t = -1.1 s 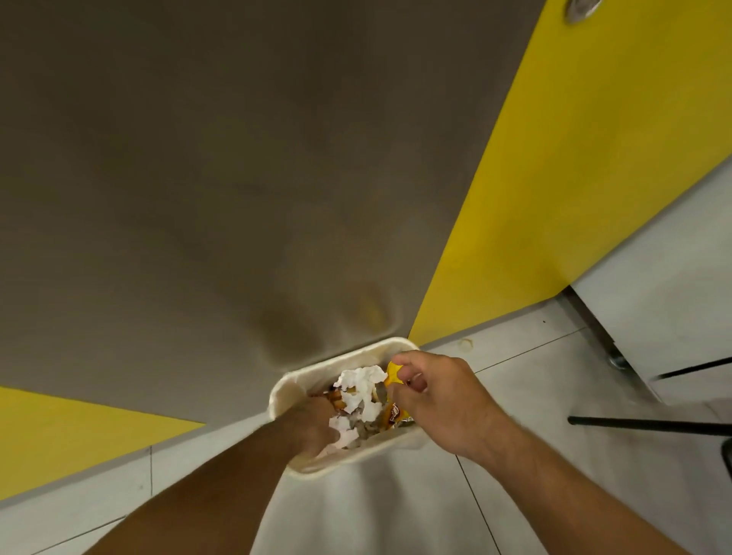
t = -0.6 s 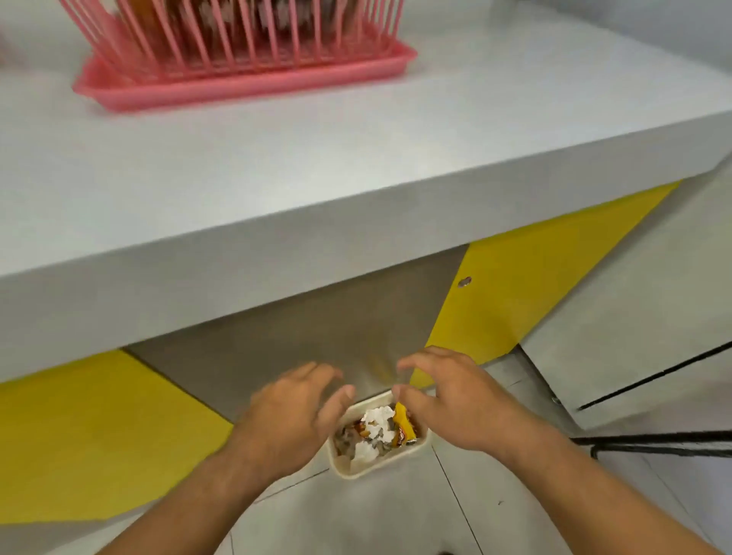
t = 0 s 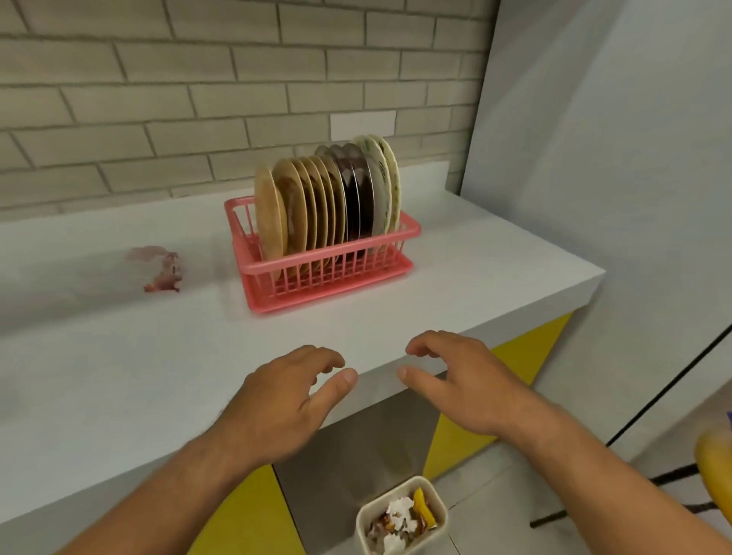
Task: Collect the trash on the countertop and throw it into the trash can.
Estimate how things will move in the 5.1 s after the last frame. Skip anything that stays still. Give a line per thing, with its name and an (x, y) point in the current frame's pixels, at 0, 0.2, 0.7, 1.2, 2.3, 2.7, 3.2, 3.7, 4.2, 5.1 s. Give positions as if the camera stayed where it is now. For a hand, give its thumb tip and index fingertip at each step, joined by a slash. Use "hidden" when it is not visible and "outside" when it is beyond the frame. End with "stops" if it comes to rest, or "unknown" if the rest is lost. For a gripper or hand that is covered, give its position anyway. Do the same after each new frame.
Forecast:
large clear plastic wrapper with red print: (143, 272) (143, 272) (143, 272) (143, 272) (188, 299) (187, 308) (197, 351) (220, 321) (266, 374) (424, 383)
small clear plastic wrapper with red mark: hidden outside outside outside outside outside hidden hidden hidden (347, 403)
left hand: (351, 375)/(350, 365) (325, 366)/(327, 359) (162, 326)/(179, 327) outside/(9, 306) outside outside/(5, 364) (27, 376)/(21, 381) (18, 352)/(3, 363) (136, 326)/(107, 377) (331, 386)/(354, 381)
right hand: (402, 368)/(402, 349) (374, 358)/(374, 344) (215, 324)/(217, 310) (67, 284)/(94, 270) (94, 251)/(119, 260) (108, 315)/(120, 289) (163, 348)/(180, 344) (185, 301)/(207, 321) (213, 347)/(251, 343) (410, 383)/(402, 382)

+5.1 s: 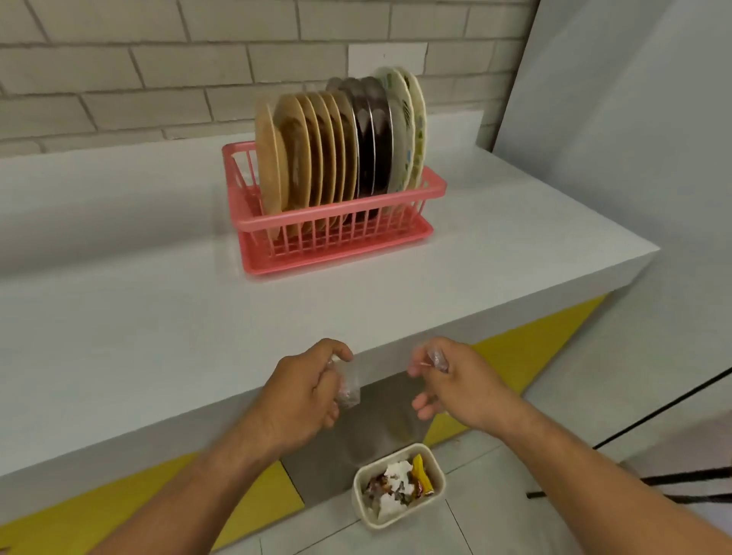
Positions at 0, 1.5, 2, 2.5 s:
large clear plastic wrapper with red print: (435, 360) (387, 483) hidden hidden
small clear plastic wrapper with red mark: (345, 383) (372, 519) (396, 491) hidden
left hand: (327, 366)/(353, 363) (369, 527)/(373, 510) (399, 495)/(400, 491) (401, 496)/(398, 496)
right hand: (419, 366)/(411, 365) (393, 479)/(392, 475) (406, 497)/(407, 503) (408, 484)/(407, 485)

